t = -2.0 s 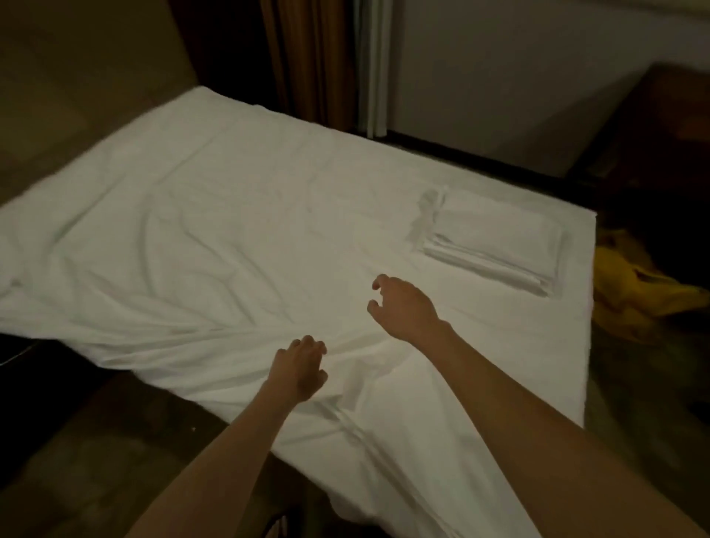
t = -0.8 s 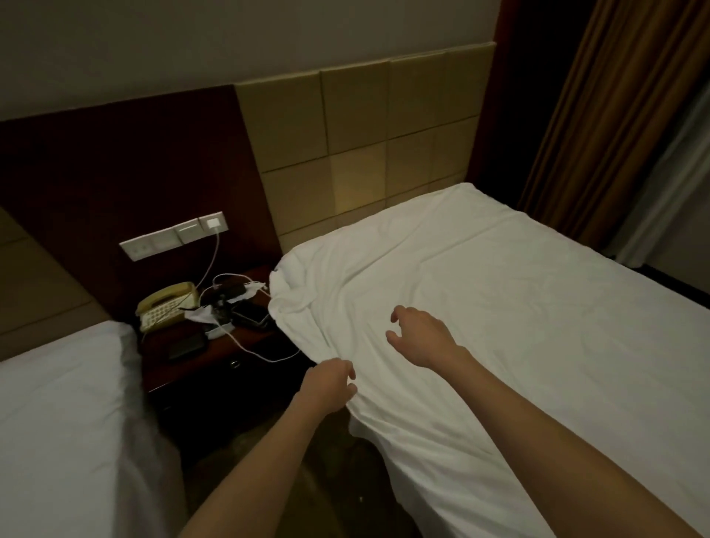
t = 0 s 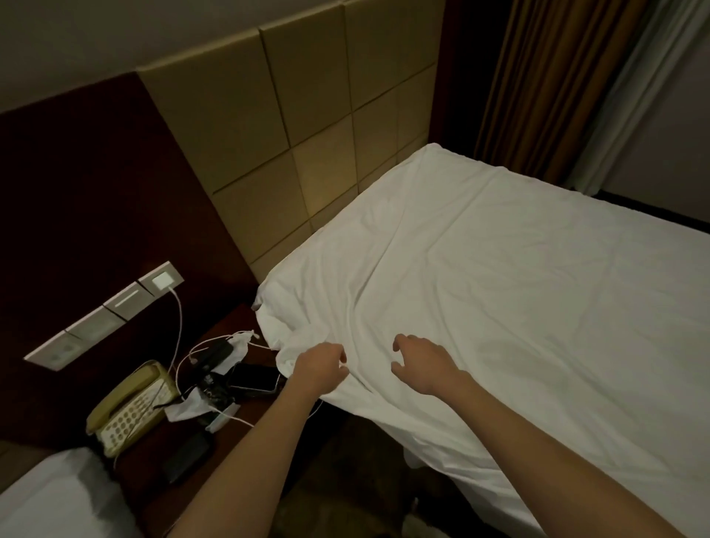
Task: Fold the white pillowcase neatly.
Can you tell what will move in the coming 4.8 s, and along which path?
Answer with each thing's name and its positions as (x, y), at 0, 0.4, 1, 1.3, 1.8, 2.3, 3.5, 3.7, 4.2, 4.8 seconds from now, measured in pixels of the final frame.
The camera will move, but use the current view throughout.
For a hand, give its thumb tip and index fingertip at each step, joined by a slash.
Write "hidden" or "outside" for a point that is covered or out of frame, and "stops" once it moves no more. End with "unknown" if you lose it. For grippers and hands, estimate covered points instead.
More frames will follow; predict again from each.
large white sheet: (544, 322) (544, 322) (407, 293) (390, 291) (388, 260) (411, 270) (423, 247) (423, 247) (408, 256) (402, 247)
left hand: (345, 363)/(341, 356) (306, 314)/(304, 307) (302, 330)/(310, 318) (300, 332)/(299, 329) (278, 274)/(271, 281) (272, 289)/(266, 292) (331, 241)/(326, 235) (344, 232)/(337, 226) (359, 216)/(354, 220) (343, 207)/(342, 217)
right hand: (391, 357)/(396, 344) (343, 353)/(349, 345) (311, 333)/(320, 342) (306, 305)/(305, 305) (283, 315)/(306, 312) (329, 279)/(332, 285) (362, 249)/(366, 250) (370, 233)/(373, 235) (373, 200)/(381, 208) (379, 197)/(382, 200)

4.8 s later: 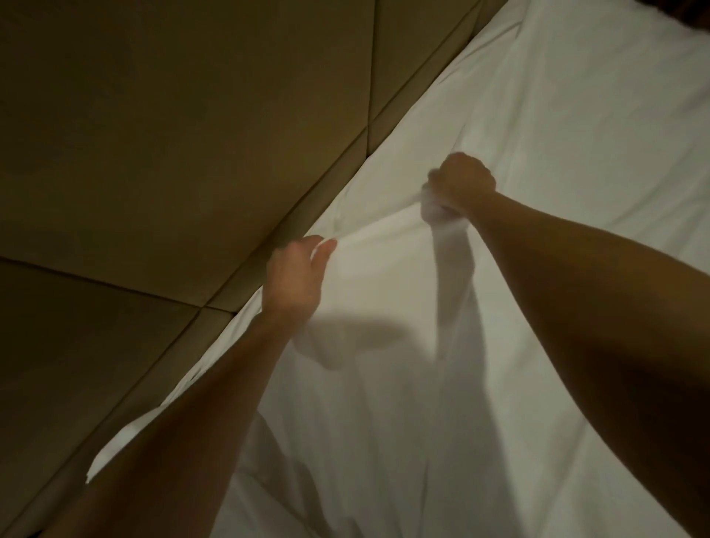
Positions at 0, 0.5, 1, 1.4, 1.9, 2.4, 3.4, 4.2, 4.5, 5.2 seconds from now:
large white sheet: (499, 344) (466, 329) (501, 372) (501, 507) (489, 503) (617, 516) (551, 448) (678, 464) (677, 493) (669, 519)
left hand: (327, 234)/(325, 260) (296, 276)/(290, 258) (227, 411)/(222, 397) (48, 510)/(45, 520) outside/(53, 505) outside/(248, 536) (226, 519)/(249, 521) (326, 403)/(338, 390) (335, 476)/(342, 460) (319, 521)/(326, 503)
right hand: (437, 175)/(443, 180) (350, 187)/(373, 163) (283, 391)/(295, 334) outside outside outside outside outside outside outside

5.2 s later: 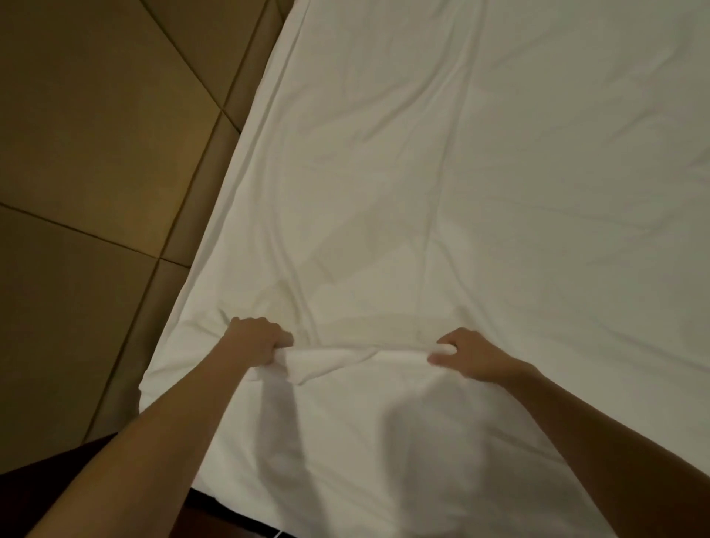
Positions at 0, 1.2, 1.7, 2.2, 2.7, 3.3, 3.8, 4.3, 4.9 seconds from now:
large white sheet: (488, 266) (482, 219) (465, 226) (466, 229) (506, 231) (593, 262) (662, 268) (637, 263) (653, 267)
left hand: (273, 349)/(280, 344) (292, 156)/(283, 160) (264, 160)/(254, 165) (264, 148)/(260, 147) (386, 245)/(372, 209) (585, 267)/(579, 268) (599, 238)/(589, 244) (608, 228)/(591, 225) (683, 324)/(637, 287)
right hand: (425, 358)/(439, 362) (527, 200)/(532, 206) (517, 212)/(529, 210) (518, 209)/(526, 213) (588, 268)/(608, 270) (639, 315)/(629, 302) outside outside outside

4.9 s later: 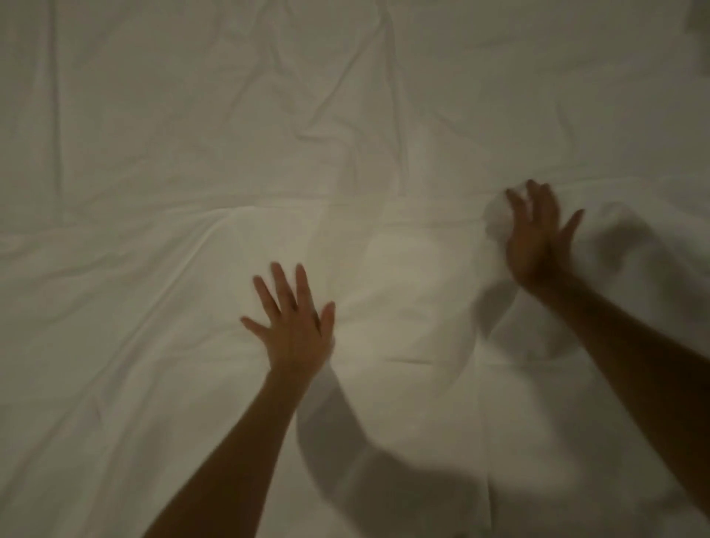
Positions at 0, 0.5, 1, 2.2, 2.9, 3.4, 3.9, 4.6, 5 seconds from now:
large white sheet: (377, 222) (344, 218) (344, 218) (185, 287) (183, 272) (171, 289) (161, 312) (142, 248) (160, 233)
left hand: (330, 305)/(299, 274) (313, 484)/(309, 435) outside/(150, 535) outside outside outside outside outside outside
right hand: (511, 212)/(511, 202) (414, 437)/(419, 392) (328, 532)/(343, 471) outside outside outside outside outside outside

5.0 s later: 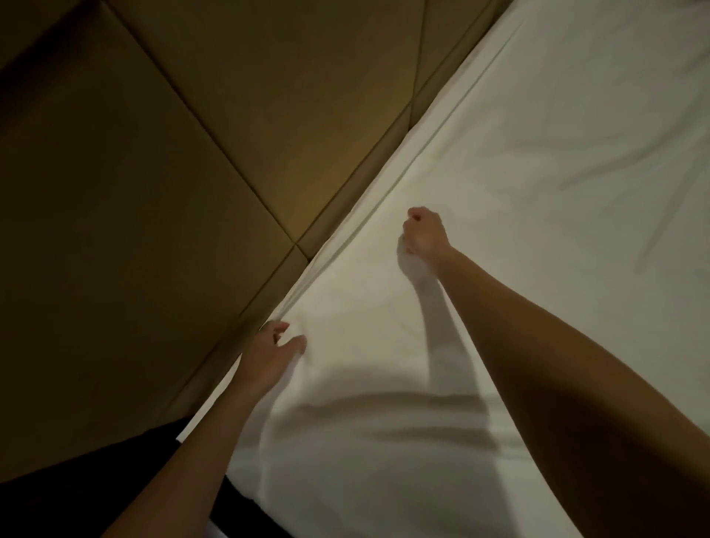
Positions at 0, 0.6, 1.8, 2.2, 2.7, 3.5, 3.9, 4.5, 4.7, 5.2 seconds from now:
large white sheet: (544, 277) (501, 274) (536, 309) (654, 331) (654, 331) (654, 331) outside outside stops
left hand: (309, 336)/(289, 325) (324, 317)/(296, 275) (262, 355)/(249, 338) (313, 511)/(305, 441) outside/(513, 492) outside outside outside (700, 503)/(691, 440) outside
right hand: (404, 227)/(397, 223) (426, 180)/(429, 175) (367, 356)/(373, 319) (377, 530)/(382, 468) outside/(526, 521) outside outside outside outside outside

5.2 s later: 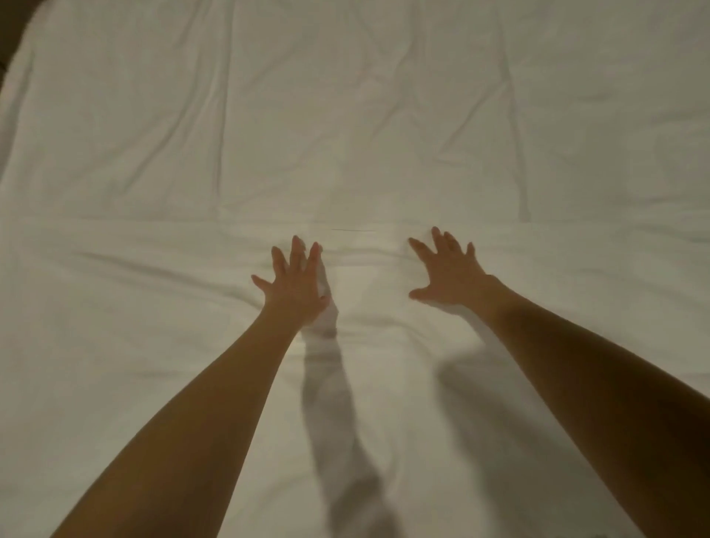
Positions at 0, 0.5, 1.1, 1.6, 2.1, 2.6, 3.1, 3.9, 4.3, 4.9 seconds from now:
large white sheet: (388, 238) (385, 240) (388, 243) (394, 243) (394, 243) (384, 269) (367, 265) (453, 235) (495, 234) (495, 234)
left hand: (330, 292)/(314, 241) (308, 255)/(301, 223) (300, 221)/(304, 222) (367, 321)/(349, 283) (362, 454)/(349, 404) outside outside outside/(460, 519) outside (651, 413)/(627, 392)
right hand: (409, 288)/(413, 232) (387, 291)/(383, 272) (441, 220)/(444, 219) (411, 297)/(414, 266) (436, 406)/(428, 360) outside/(428, 509) (421, 490)/(418, 480) (551, 532)/(544, 501) (683, 522)/(675, 479) outside

